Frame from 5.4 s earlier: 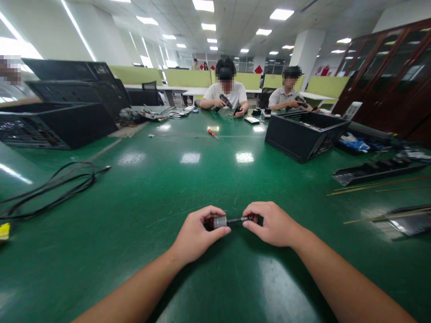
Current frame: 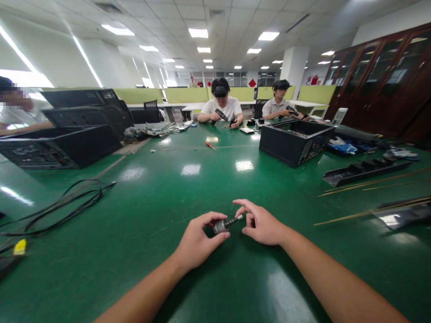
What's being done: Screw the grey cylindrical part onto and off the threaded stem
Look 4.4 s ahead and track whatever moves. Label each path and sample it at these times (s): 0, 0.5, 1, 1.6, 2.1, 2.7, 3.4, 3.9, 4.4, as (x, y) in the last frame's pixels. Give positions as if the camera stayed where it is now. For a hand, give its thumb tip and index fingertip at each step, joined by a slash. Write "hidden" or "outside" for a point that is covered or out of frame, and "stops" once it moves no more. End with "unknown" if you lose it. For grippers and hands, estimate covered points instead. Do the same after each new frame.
dark ribbed metal sleeve: (232, 221) (233, 228) (235, 228) (238, 229) (239, 229) (239, 229) stops
right hand: (244, 233)/(232, 205) (237, 240)/(230, 224) (236, 238)/(230, 227) (234, 237)/(230, 233) (233, 236)/(231, 234) (235, 235)/(234, 234) stops

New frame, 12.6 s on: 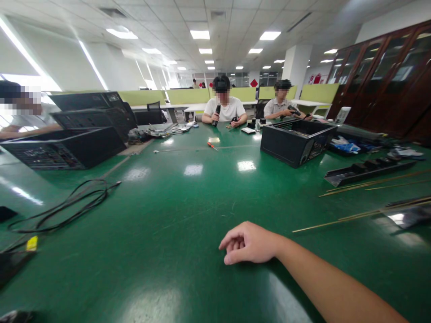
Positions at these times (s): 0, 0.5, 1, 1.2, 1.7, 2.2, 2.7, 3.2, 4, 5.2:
grey cylindrical part with stem: hidden hidden (130, 244) (205, 225) (219, 226) (221, 227) stops
dark ribbed metal sleeve: hidden hidden (122, 238) (208, 217) (231, 221) (236, 226) (238, 228) stops
right hand: (224, 269)/(218, 254) (223, 271)/(218, 255) (226, 259)/(220, 241) (234, 241)/(227, 210) (232, 242)/(228, 217) (234, 235)/(230, 229) (235, 235)/(231, 231) (233, 235)/(232, 232) (233, 234)/(232, 233) (234, 231)/(233, 231)

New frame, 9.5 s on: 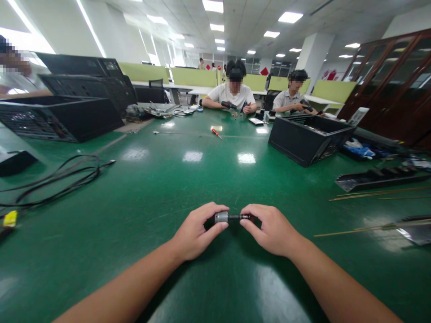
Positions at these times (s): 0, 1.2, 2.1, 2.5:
grey cylindrical part with stem: (221, 217) (219, 215) (214, 207) (187, 198)
dark ribbed metal sleeve: (250, 217) (252, 214) (259, 208) (260, 208)
left hand: (225, 224)/(229, 212) (223, 222)/(227, 210) (220, 210)/(221, 199) (199, 200)/(190, 189)
right hand: (243, 221)/(241, 221) (246, 219)/(244, 219) (253, 211)/(251, 211) (253, 209)/(251, 209)

